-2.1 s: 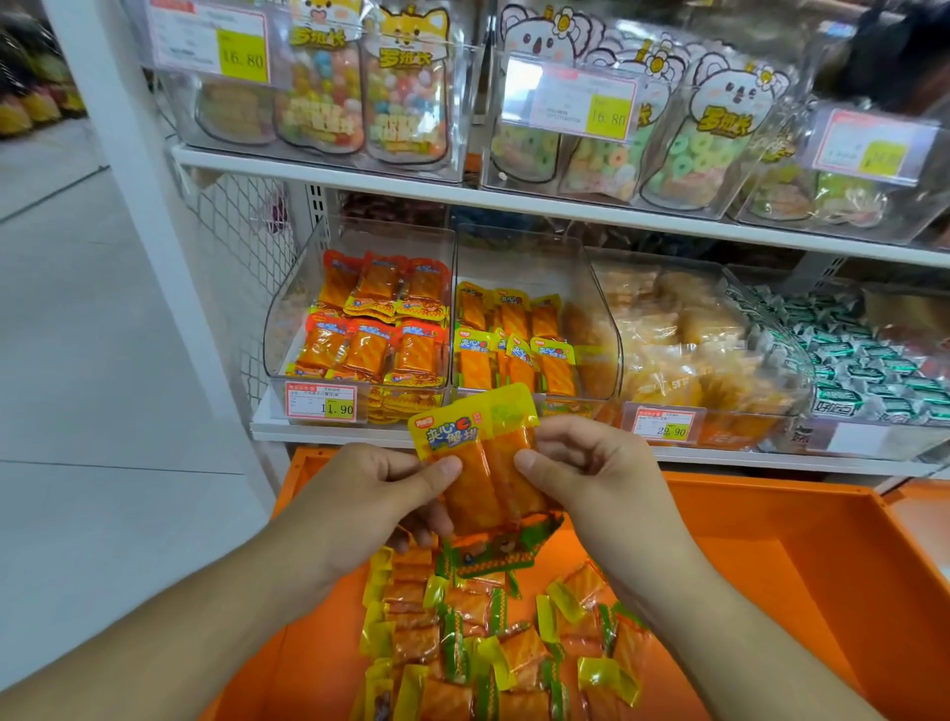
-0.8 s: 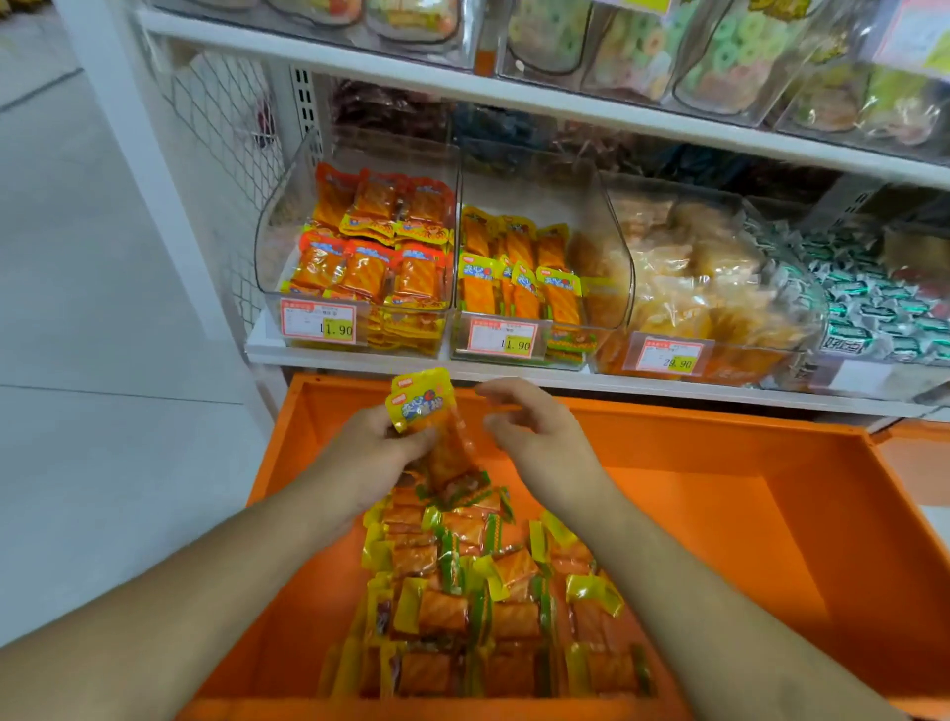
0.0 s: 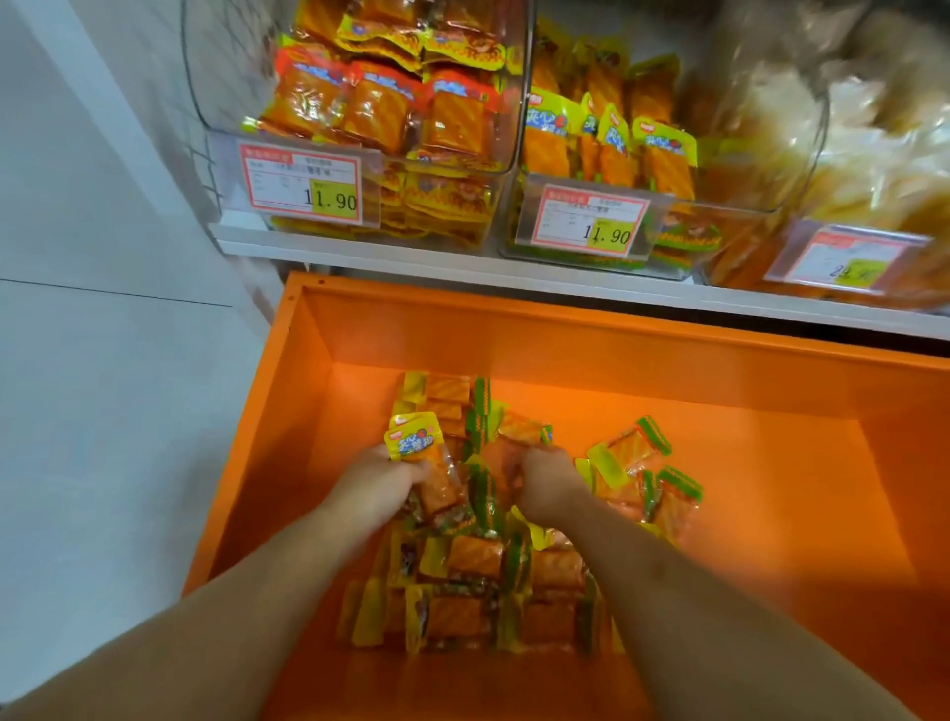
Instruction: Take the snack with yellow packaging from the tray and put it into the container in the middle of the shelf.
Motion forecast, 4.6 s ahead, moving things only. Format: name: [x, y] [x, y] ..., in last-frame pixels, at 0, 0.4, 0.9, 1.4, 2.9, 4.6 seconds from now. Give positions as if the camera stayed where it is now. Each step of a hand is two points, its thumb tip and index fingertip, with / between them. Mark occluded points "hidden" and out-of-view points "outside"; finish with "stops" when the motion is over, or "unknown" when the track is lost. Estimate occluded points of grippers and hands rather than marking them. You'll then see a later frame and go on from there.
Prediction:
yellow snack packets: [430, 470] [427, 474] [462, 398] [532, 363] [543, 286] [560, 25]
yellow snack packet: [502, 473] [498, 486] [548, 398] hidden hidden hidden
left hand: [428, 469]/[430, 461] [425, 472]/[428, 465] [466, 377]/[471, 378] [537, 329]/[575, 326] [528, 291]/[554, 262] [489, 146]/[499, 98]
right hand: [517, 490]/[511, 484] [521, 502]/[518, 509] [558, 368]/[554, 368] [540, 451]/[563, 338] [501, 470]/[589, 133] [563, 19]/[573, 44]

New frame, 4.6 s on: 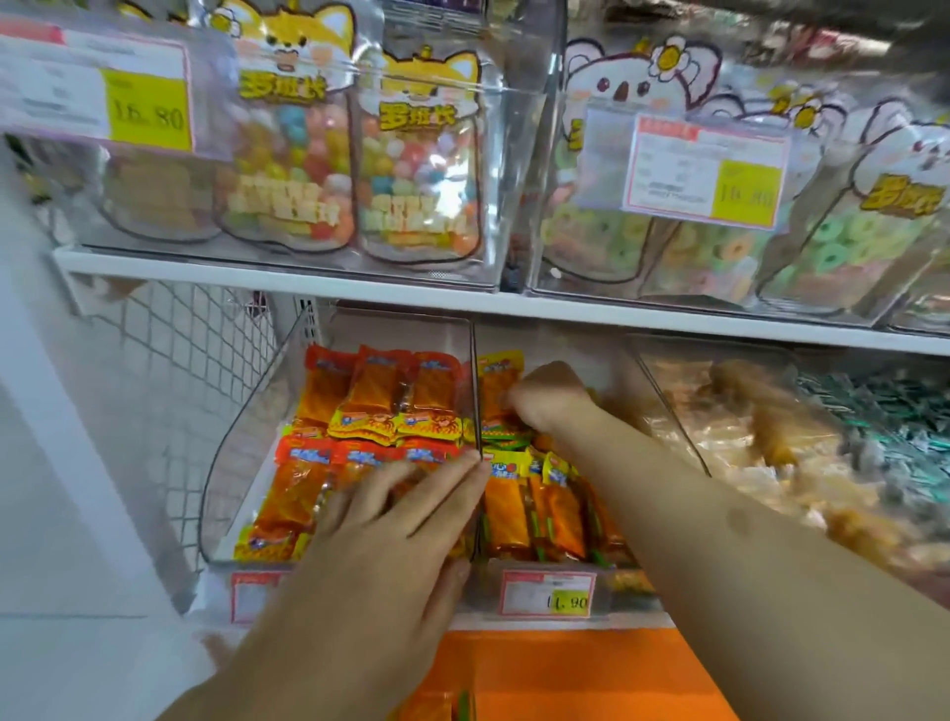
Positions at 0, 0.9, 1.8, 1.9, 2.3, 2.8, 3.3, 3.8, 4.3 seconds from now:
left hand: [450, 559]/[456, 494] [480, 560]/[492, 447] outside outside outside outside outside outside outside
right hand: [502, 390]/[512, 404] [498, 391]/[519, 396] outside outside outside outside outside outside outside

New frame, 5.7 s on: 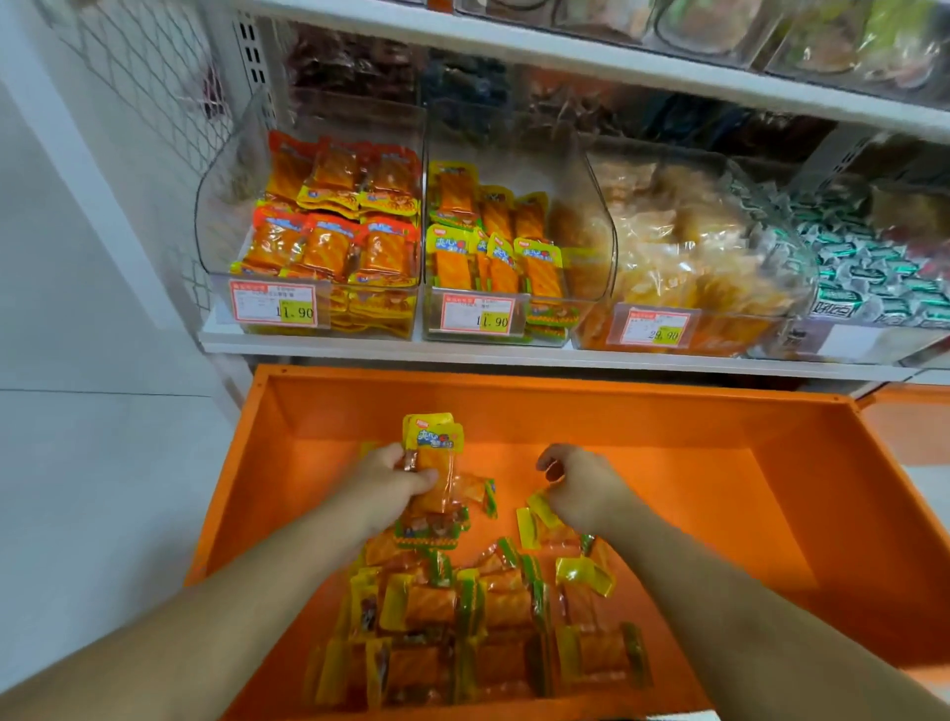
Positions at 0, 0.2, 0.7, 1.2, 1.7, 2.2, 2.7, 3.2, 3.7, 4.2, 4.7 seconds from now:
yellow snack packet: [432, 476] [440, 501] [453, 508] [439, 464] [437, 444] hidden hidden hidden hidden hidden hidden
yellow snack packet: [552, 510] [552, 497] [542, 507] [523, 469] [479, 450] [467, 403] [487, 335] [535, 191] [528, 206] stops
left hand: [441, 474]/[439, 463] [452, 499]/[432, 490] [462, 506]/[450, 500] [446, 459]/[448, 457] [446, 415]/[469, 436] [474, 452]/[499, 394] [503, 358]/[507, 324] [555, 194]/[529, 193] [546, 205]/[518, 206] [544, 220]/[507, 192] [554, 215]/[513, 196]
right hand: [562, 496]/[537, 474] [568, 520]/[550, 480] [534, 527]/[539, 479] [528, 473]/[513, 452] [475, 445]/[498, 415] [455, 411]/[481, 375] [493, 332]/[517, 305] [607, 299]/[611, 223] [610, 284]/[635, 194] stops

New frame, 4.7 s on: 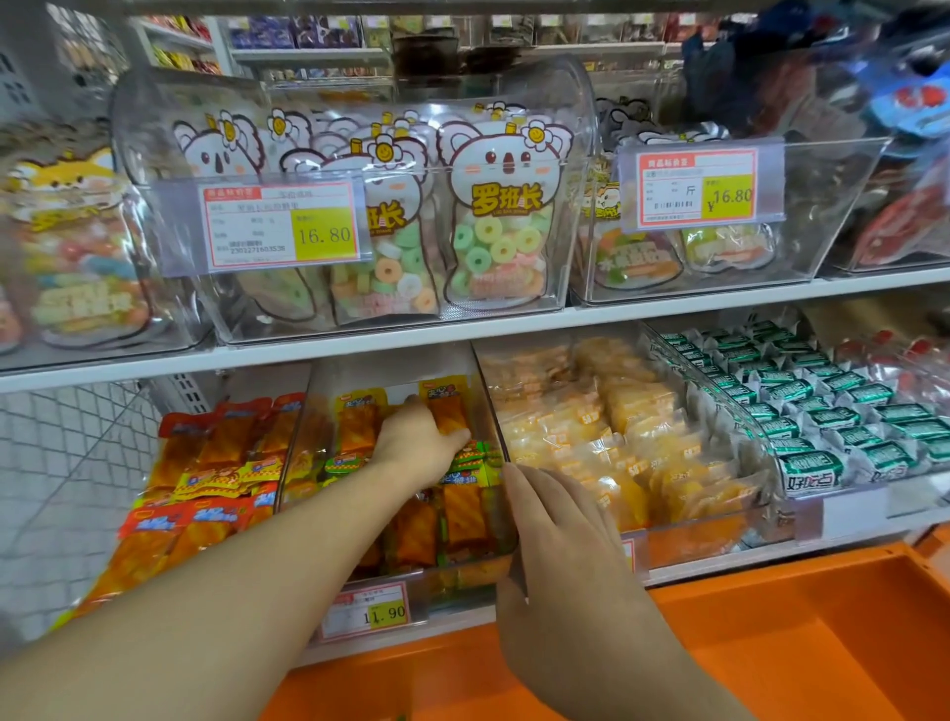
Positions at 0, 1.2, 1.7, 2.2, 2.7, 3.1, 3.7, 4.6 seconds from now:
left hand: [465, 427]/[422, 413] [482, 470]/[432, 407] outside outside outside outside outside outside
right hand: [505, 556]/[504, 435] [510, 565]/[494, 456] outside outside outside outside outside outside/[281, 641]

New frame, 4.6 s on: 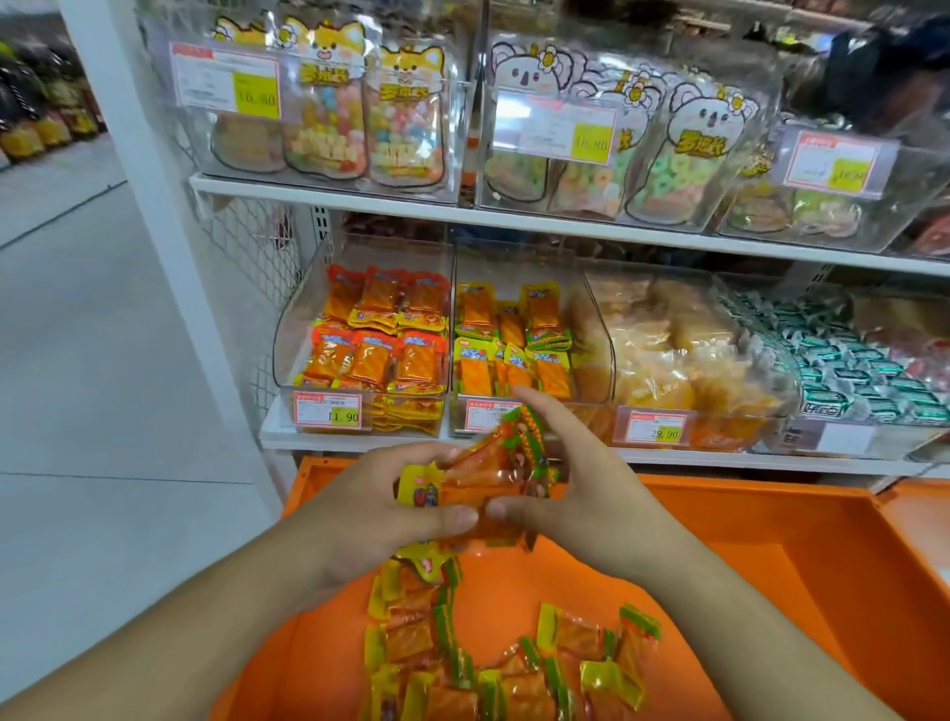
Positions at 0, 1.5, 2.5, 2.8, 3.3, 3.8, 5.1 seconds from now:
yellow snack packets: [478, 464] [447, 460] hidden hidden hidden hidden hidden
yellow snack packet: [475, 508] [496, 473] [502, 469] [519, 418] [516, 310] [512, 317] [501, 313]
left hand: [480, 514]/[477, 456] [470, 482]/[463, 456] [492, 481]/[512, 471] [529, 423]/[523, 411] [533, 308]/[519, 313] [524, 307]/[500, 304] [539, 326]/[523, 293]
right hand: [482, 508]/[507, 386] [482, 494]/[477, 458] [492, 454]/[488, 446] [519, 401]/[516, 401] [603, 376]/[616, 333] [595, 372]/[618, 323] [592, 386]/[612, 331]

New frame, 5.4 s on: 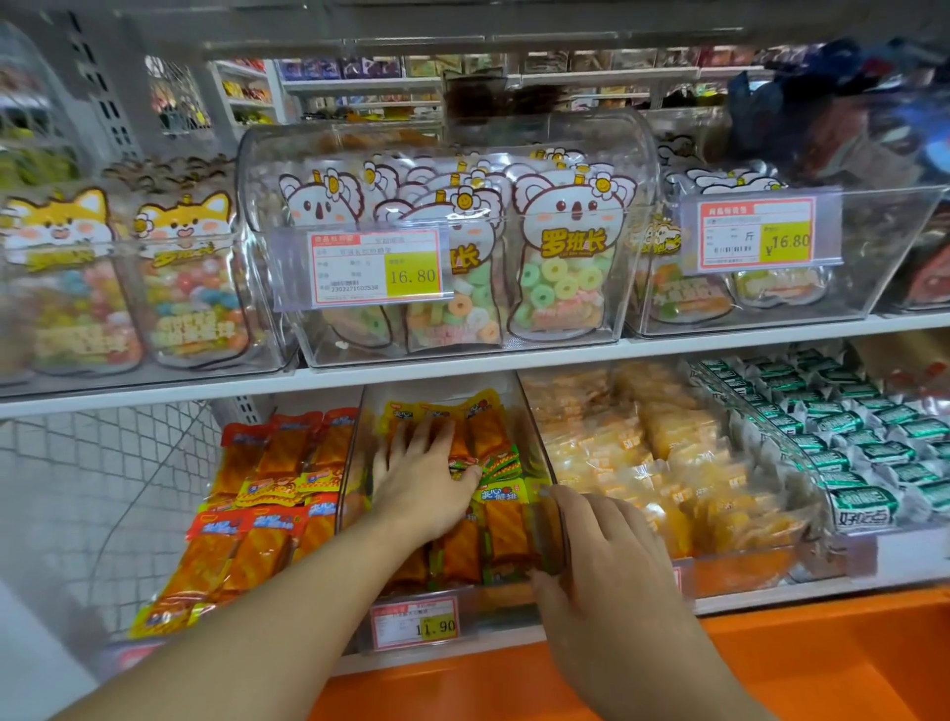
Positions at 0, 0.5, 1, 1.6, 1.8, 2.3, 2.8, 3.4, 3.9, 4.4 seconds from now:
left hand: [477, 456]/[449, 411] [473, 467]/[452, 415] [477, 476]/[457, 414] [446, 465]/[441, 414] [458, 466]/[443, 415] [495, 473]/[500, 420] [491, 476]/[515, 429] [479, 479]/[471, 409] outside outside
right hand: [530, 564]/[544, 472] [530, 565]/[544, 470] [530, 565]/[542, 473] [536, 559]/[547, 466] [533, 560]/[544, 470] [536, 563]/[547, 467] [537, 562]/[546, 467] [537, 571]/[542, 481] outside/[471, 714] outside

